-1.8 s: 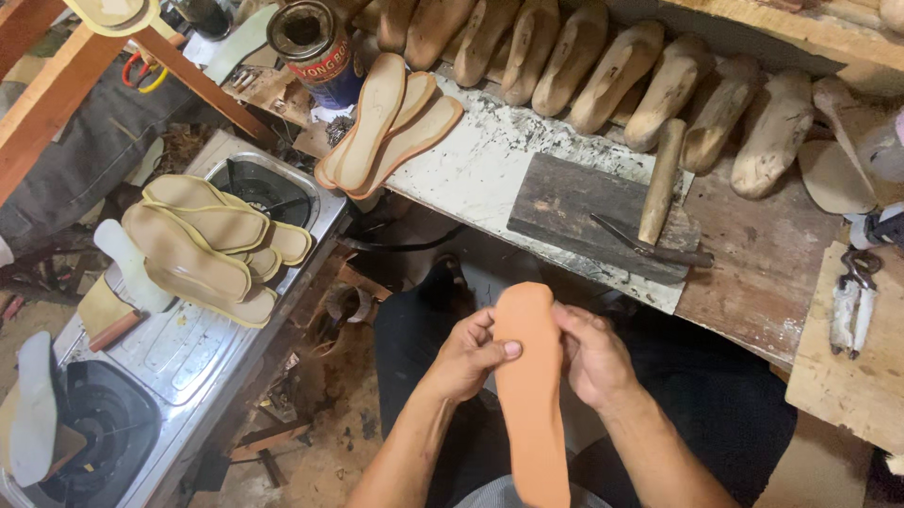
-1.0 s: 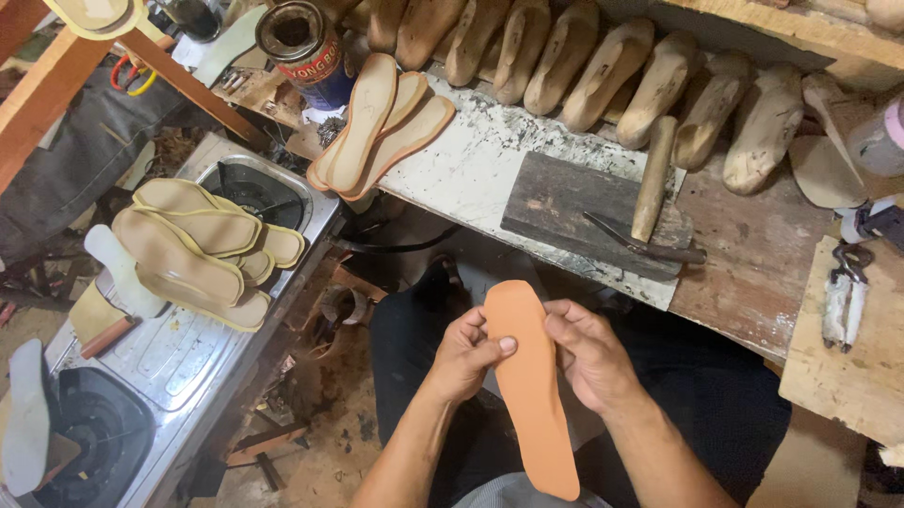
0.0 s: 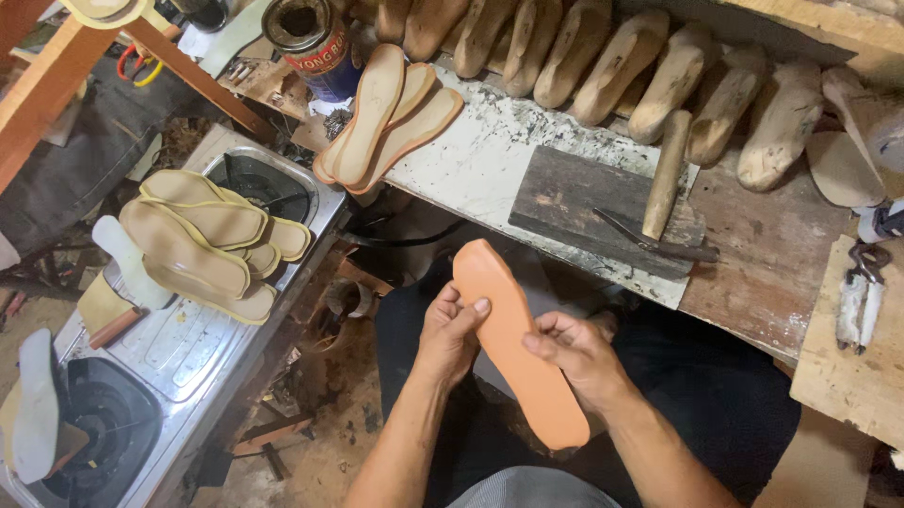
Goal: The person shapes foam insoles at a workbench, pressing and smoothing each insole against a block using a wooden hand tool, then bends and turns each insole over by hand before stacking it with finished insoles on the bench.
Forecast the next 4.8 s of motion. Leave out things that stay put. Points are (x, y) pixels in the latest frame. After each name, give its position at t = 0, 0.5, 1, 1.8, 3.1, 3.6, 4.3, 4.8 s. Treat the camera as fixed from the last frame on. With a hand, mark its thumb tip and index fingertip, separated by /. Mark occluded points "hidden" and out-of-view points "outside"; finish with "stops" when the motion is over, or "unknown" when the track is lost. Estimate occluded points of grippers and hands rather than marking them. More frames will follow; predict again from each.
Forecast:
orange and beige foam insole: (518, 346) (512, 314) (494, 301) (489, 302) (514, 349) (488, 341) (508, 354) (525, 380)
left hand: (485, 301)/(483, 277) (511, 335)/(513, 306) (496, 321)/(493, 295) (492, 323)/(490, 295) (534, 373)/(535, 359) (532, 376)/(533, 365) (540, 373)/(532, 358) (540, 355)/(536, 345)
right hand: (531, 332)/(526, 332) (545, 332)/(539, 334) (552, 338)/(545, 336) (556, 345)/(545, 342) (574, 367)/(565, 372) (553, 385)/(560, 375) (583, 353)/(571, 350) (593, 332)/(576, 313)

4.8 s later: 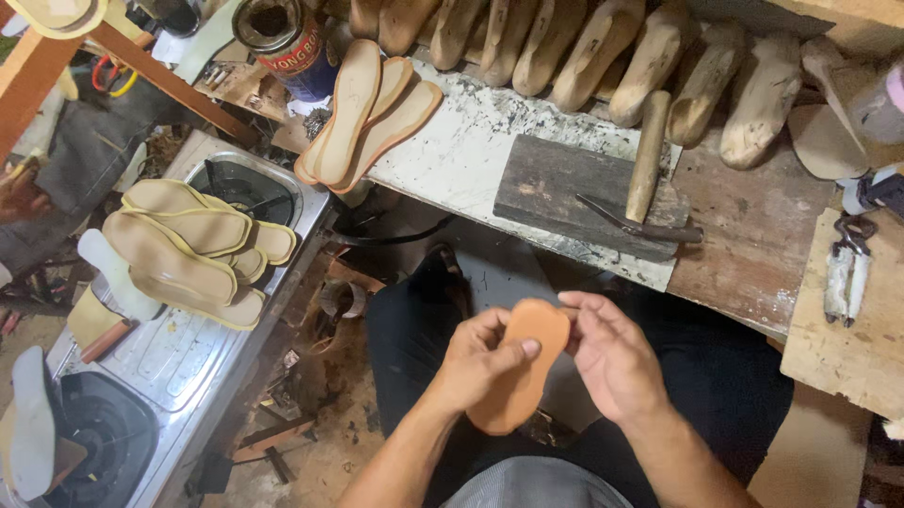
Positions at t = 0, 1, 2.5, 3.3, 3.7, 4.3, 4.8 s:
orange and beige foam insole: (520, 370) (527, 376) (509, 376) (516, 374) (517, 379) (516, 381) (520, 341)
left hand: (533, 344)/(530, 335) (520, 334)/(525, 318) (524, 349)/(525, 340) (528, 364)/(532, 351) (495, 305)/(501, 286) (501, 293)/(506, 277) (511, 316)/(519, 307)
right hand: (585, 319)/(567, 301) (545, 332)/(545, 328) (548, 336)/(544, 333) (560, 341)/(554, 355) (537, 341)/(530, 335) (538, 320)/(529, 324) (543, 325)/(539, 323)

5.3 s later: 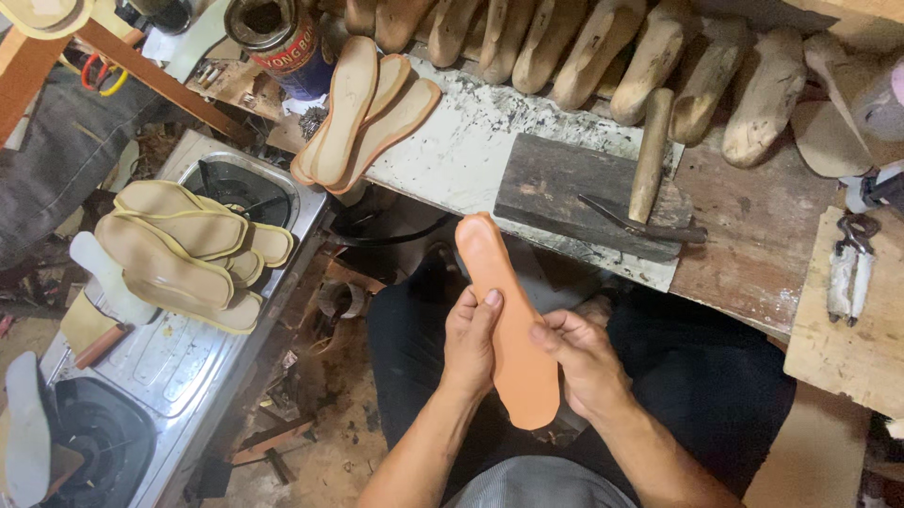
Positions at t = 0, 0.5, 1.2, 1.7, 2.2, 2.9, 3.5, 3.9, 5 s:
orange and beige foam insole: (511, 322) (531, 352) (515, 295) (487, 287) (474, 283) (472, 292) (469, 298) (480, 298) (520, 364)
left hand: (495, 292)/(502, 294) (532, 332)/(534, 324) (518, 338)/(521, 312) (509, 325)/(509, 301) (502, 315)/(500, 294) (493, 313)/(497, 292) (489, 313)/(493, 292) (506, 323)/(523, 312) (524, 352)/(523, 330)
right hand: (538, 330)/(535, 329) (541, 304)/(547, 275) (547, 325)/(549, 309) (547, 326)/(546, 319) (539, 331)/(539, 322) (560, 322)/(549, 323) (560, 324)/(548, 321) (539, 325)/(546, 311) (544, 350)/(548, 338)

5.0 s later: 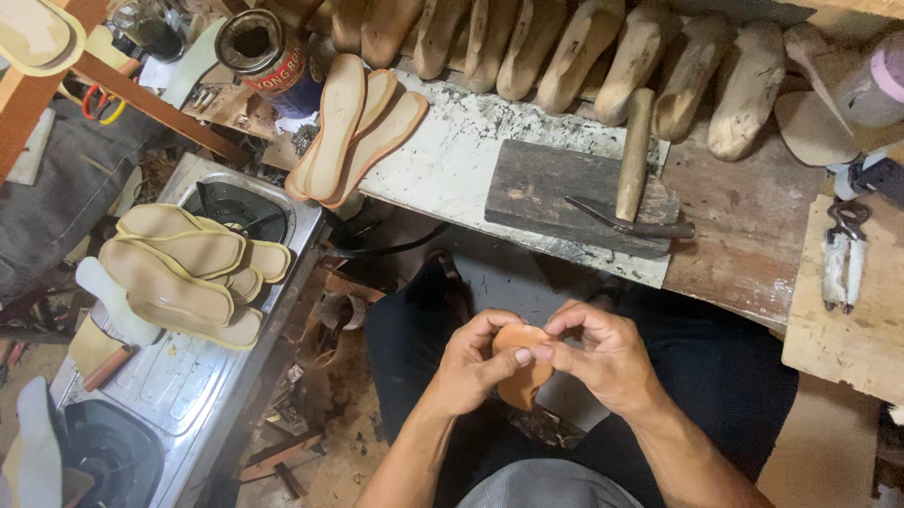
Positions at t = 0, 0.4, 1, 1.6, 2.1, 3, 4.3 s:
orange and beige foam insole: (520, 367) (526, 363) (532, 359) (533, 362) (547, 347) (502, 242) (527, 213)
wooden-handled cobbler's hammer: (633, 169) (633, 169) (633, 169) (633, 169) (633, 169) (663, 146) (521, 137)
left hand: (523, 355)/(522, 333) (526, 364)/(524, 348) (531, 367)/(532, 356) (531, 373)/(535, 360) (434, 324)/(471, 262) (450, 272)/(452, 247) (505, 210)/(508, 189)
right hand: (543, 352)/(547, 339) (563, 340)/(553, 343) (563, 342)/(553, 350) (561, 339)/(549, 337) (554, 367)/(551, 357) (644, 182)/(670, 171) (533, 180)/(549, 132)

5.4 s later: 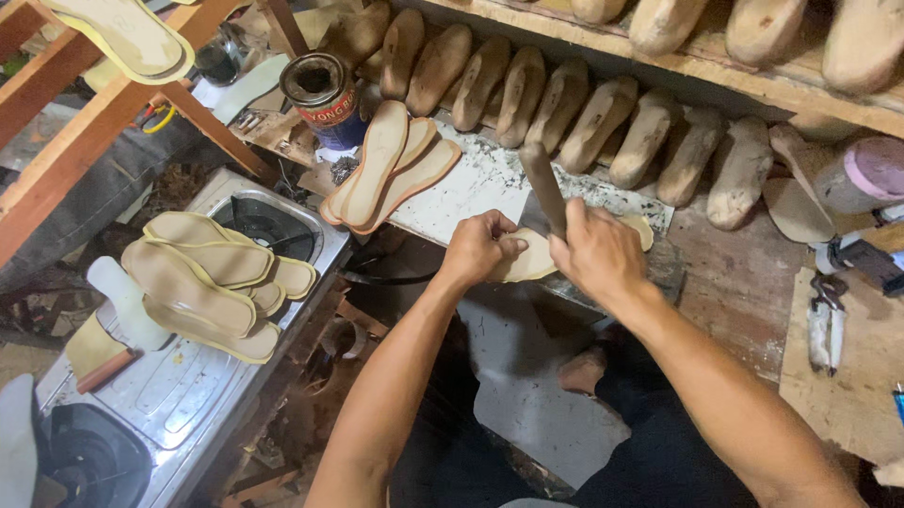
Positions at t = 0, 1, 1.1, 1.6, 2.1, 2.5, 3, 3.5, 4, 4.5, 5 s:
orange and beige foam insole: (548, 254) (551, 261) (555, 258) (561, 289) (567, 278) (568, 283) (566, 296) (556, 306) (553, 308) (535, 311) (494, 304)
wooden-handled cobbler's hammer: (548, 198) (550, 199) (559, 186) (568, 189) (545, 191) (561, 176) (552, 169) (555, 160) stops
right hand: (553, 233)/(573, 212) (555, 245)/(577, 220) (562, 237)/(586, 215) (561, 242)/(587, 217) (542, 244)/(568, 219) (546, 232)/(574, 215) (539, 225)/(566, 207) (542, 220)/(570, 200) (547, 221)/(575, 200) (541, 219)/(568, 197) (542, 217)/(565, 194)

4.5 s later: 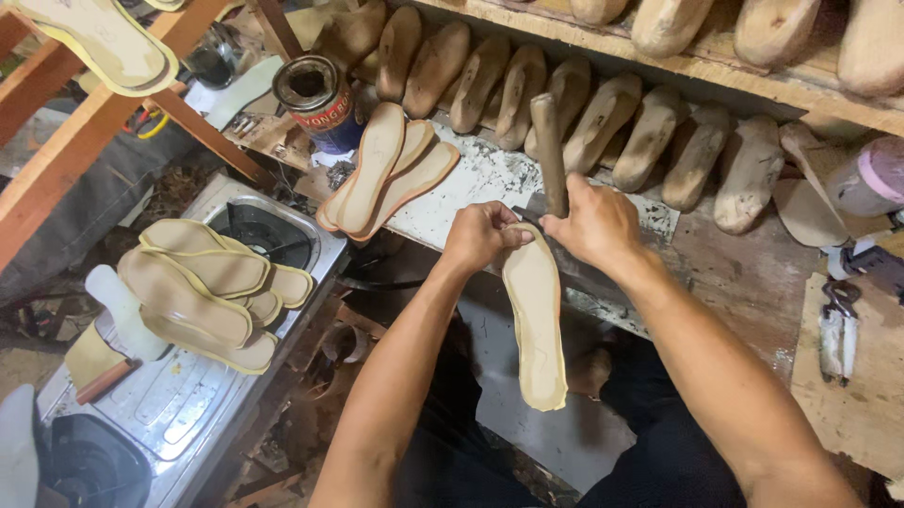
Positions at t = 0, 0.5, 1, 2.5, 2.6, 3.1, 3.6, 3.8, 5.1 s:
orange and beige foam insole: (537, 316) (495, 309) (489, 306) (492, 288) (477, 280) (474, 269) (475, 271) (478, 271) (505, 252)
wooden-handled cobbler's hammer: (552, 164) (552, 164) (556, 163) (550, 182) (560, 187) (542, 174) (537, 188) (572, 171) (543, 166)
right hand: (542, 222)/(570, 200) (544, 221)/(568, 197) (548, 226)/(575, 204) (560, 234)/(573, 199) (569, 239)/(587, 211) (544, 227)/(568, 204) (542, 238)/(561, 214) (567, 227)/(590, 210) (549, 219)/(569, 199)

